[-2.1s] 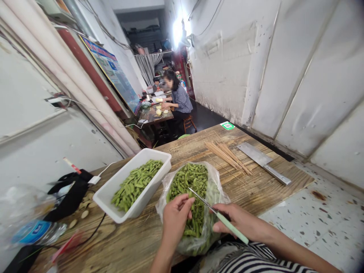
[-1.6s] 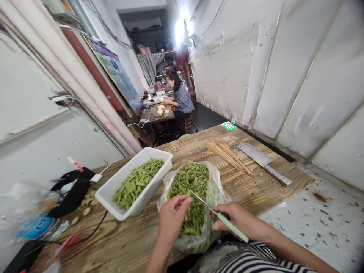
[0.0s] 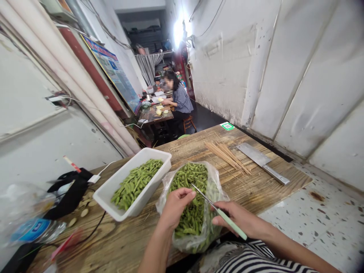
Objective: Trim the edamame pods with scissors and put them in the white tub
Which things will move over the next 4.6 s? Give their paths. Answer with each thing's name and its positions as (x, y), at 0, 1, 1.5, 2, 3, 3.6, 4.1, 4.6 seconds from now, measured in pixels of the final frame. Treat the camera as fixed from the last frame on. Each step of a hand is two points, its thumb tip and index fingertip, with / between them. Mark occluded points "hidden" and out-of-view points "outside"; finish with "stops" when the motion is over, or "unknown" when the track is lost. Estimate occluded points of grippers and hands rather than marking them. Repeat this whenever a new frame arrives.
scissors with pale green handles: (218, 210) (220, 211) (218, 209) (219, 206) (223, 204) (219, 207) stops
green edamame pod: (191, 193) (186, 194) (191, 193) (161, 190) hidden hidden hidden hidden
left hand: (197, 192)/(195, 195) (187, 189)/(183, 194) (191, 192)/(186, 198) (167, 185)/(165, 187) (196, 185)/(197, 182) (199, 191)/(198, 190) (196, 192)/(193, 190) (194, 192)/(192, 194)
right hand: (212, 222)/(214, 220) (216, 222)/(215, 221) (214, 218)/(212, 220) (212, 214)/(214, 214) (217, 211)/(217, 211) (214, 221)/(215, 215) (210, 221)/(218, 221) (212, 221)/(214, 217)

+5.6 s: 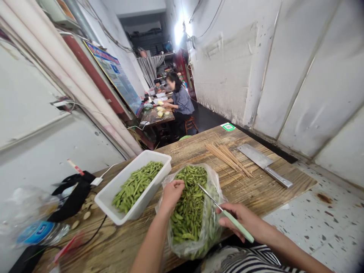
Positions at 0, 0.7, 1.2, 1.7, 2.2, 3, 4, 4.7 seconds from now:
scissors with pale green handles: (223, 211) (222, 206) (217, 211) (213, 214) (213, 214) (216, 210) (212, 212) (214, 215)
green edamame pod: hidden (184, 187) (192, 200) (190, 203) (179, 197) (124, 182) hidden hidden
right hand: (218, 220)/(217, 218) (215, 219)/(215, 215) (211, 226)/(213, 221) (208, 226)/(210, 225) (208, 226)/(205, 221) (211, 220)/(212, 219) (207, 226)/(212, 222) (208, 229)/(214, 226)

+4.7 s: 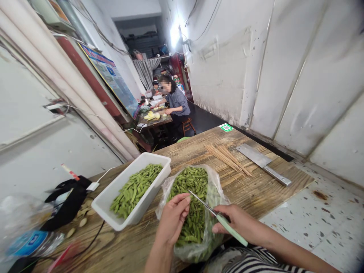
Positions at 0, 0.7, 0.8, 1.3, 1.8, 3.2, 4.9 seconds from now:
scissors with pale green handles: (217, 215) (216, 214) (217, 214) (217, 220) (221, 212) (219, 216) (207, 219)
green edamame pod: (187, 198) (187, 200) (187, 198) (188, 205) hidden hidden hidden
green edamame pod: hidden hidden hidden hidden hidden (183, 197) (176, 205)
left hand: (190, 197)/(190, 196) (192, 198)/(192, 198) (191, 198)/(191, 198) (188, 202)/(187, 204) unknown
right hand: (211, 230)/(217, 227) (213, 232)/(214, 221) (212, 232)/(214, 222) (212, 234)/(220, 231) (216, 225)/(219, 221) (214, 229)/(220, 227) (204, 240)/(200, 224)

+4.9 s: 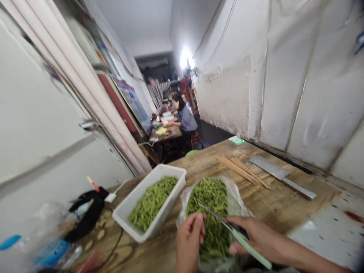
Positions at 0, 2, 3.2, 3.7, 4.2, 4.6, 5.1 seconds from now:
scissors with pale green handles: (233, 230) hidden hidden (246, 185) (231, 183) (230, 188) (227, 189)
clear plastic bag of edamame: (213, 223) (213, 223) (213, 223) (213, 223) (221, 220) (219, 229) (214, 236)

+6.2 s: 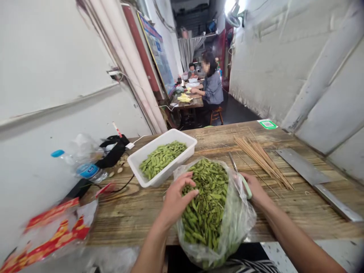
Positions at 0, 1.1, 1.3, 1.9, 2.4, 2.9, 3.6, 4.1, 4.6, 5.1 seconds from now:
scissors with pale green handles: (239, 175) (240, 177) (239, 177) (239, 177) (257, 178) (249, 219) (241, 239) (240, 243) (247, 246) (244, 243)
green edamame pod: hidden hidden hidden hidden hidden (199, 191) (210, 209) (208, 213) (209, 211) (215, 224)
left hand: (197, 192)/(197, 186) (201, 194)/(201, 196) (203, 192)/(206, 194) (211, 188)/(216, 189) (208, 189)/(211, 185) (199, 181)/(202, 183) (213, 207)/(210, 223) (217, 213)/(210, 210) (212, 210)/(211, 205) (217, 218)/(217, 230)
right hand: (233, 180)/(231, 180) (236, 182)/(230, 179) (236, 182)/(230, 179) (235, 182)/(230, 179) (249, 178)/(243, 177) (242, 234)/(236, 216) (235, 261)/(235, 245) (232, 253)/(238, 258) (242, 270)/(237, 247) (238, 272)/(234, 241)

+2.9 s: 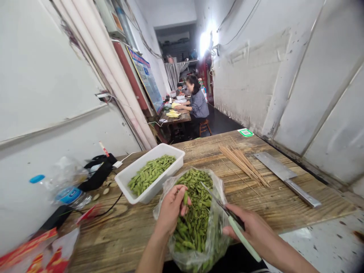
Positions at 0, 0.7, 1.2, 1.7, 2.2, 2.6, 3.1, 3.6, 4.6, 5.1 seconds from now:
scissors with pale green handles: (229, 215) (223, 234) (224, 240) (228, 240) (226, 239) (228, 241) (229, 235) (231, 233) (228, 238) (226, 241)
green edamame pod: (185, 197) (196, 212) (195, 217) (195, 215) (200, 226) (202, 231) hidden hidden hidden hidden
green edamame pod: hidden hidden hidden hidden hidden hidden (169, 207) (177, 200) (195, 216) (193, 217)
left hand: (185, 188)/(188, 190) (198, 209)/(196, 226) (202, 215)/(197, 214) (197, 212)/(197, 209) (202, 219)/(204, 232) (205, 222)/(204, 239) (170, 210)/(174, 205) (184, 198)/(184, 202) (202, 213)/(202, 217) (199, 212)/(193, 214)
right hand: (223, 229)/(220, 215) (218, 255)/(220, 242) (217, 250)/(223, 255) (223, 261)/(221, 244) (222, 266)/(219, 240) (222, 264)/(225, 249) (224, 253)/(224, 240) (226, 251)/(226, 245) (220, 258)/(224, 252) (221, 256)/(219, 253)

